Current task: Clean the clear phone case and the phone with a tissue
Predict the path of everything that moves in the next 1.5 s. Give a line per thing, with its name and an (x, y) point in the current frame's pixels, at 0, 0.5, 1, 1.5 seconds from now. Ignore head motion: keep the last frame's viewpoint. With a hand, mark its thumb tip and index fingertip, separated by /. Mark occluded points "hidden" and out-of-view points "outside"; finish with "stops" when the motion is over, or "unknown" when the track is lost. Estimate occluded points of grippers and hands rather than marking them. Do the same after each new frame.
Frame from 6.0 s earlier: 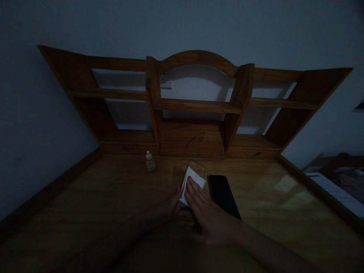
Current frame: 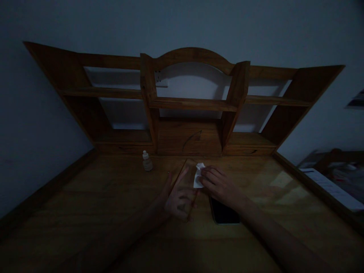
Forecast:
white tissue: (200, 175) (203, 166) (202, 164) (203, 168)
right hand: (205, 185)/(199, 183) (213, 179)/(202, 171) (209, 180)/(201, 172) (206, 179)/(201, 173)

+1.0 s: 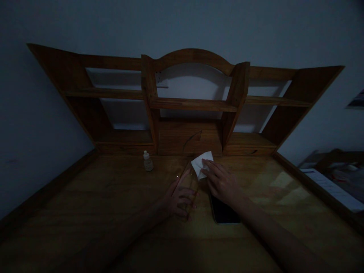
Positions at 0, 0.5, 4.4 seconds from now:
clear phone case: hidden (187, 193) (182, 187)
white tissue: (202, 165) (203, 168) (211, 176)
right hand: (209, 180)/(202, 172) (207, 179)/(202, 173) (215, 168)/(215, 162)

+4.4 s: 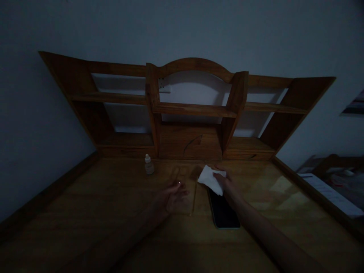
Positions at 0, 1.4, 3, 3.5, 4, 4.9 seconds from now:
white tissue: (212, 180) (192, 189) (188, 189) stops
right hand: (215, 172)/(215, 166) (185, 219)/(185, 184) (188, 211)/(183, 185) (190, 207)/(183, 186) (189, 207)/(182, 186) (189, 205)/(179, 189)

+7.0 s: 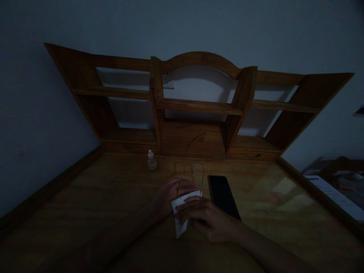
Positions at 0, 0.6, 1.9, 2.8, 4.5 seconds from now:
clear phone case: (191, 191) (191, 192) (190, 192) (190, 190) (195, 202)
white tissue: (184, 210) (184, 210) (186, 211) (204, 182) (209, 183)
left hand: (182, 178)/(192, 185) (182, 179)/(191, 184) (185, 183)/(193, 185) (189, 189)/(193, 183) (189, 199)/(198, 198)
right hand: (193, 222)/(179, 227) (193, 223)/(179, 226) (195, 223)/(185, 231) (207, 187)/(199, 186) (209, 175)/(204, 177)

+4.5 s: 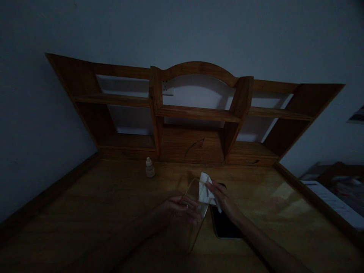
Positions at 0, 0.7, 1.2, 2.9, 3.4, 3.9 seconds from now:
clear phone case: (193, 212) (192, 215) (185, 212) hidden (186, 191) (184, 189)
white tissue: (208, 191) (209, 192) (210, 193) (195, 188) (191, 193) (190, 199)
left hand: (188, 209)/(197, 207) (188, 211)/(199, 210) (183, 202)/(192, 203) unknown

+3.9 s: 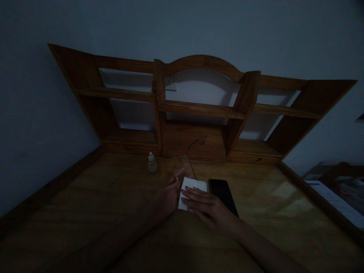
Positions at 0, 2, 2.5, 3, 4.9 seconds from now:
clear phone case: (186, 184) hidden (183, 208) (174, 233) (197, 194)
white tissue: (192, 194) (201, 188) (203, 187) (204, 202) (195, 193)
right hand: (193, 213)/(181, 201) (211, 204)/(197, 195) (218, 194)/(206, 186) (209, 197)/(202, 196) (192, 213)/(183, 198)

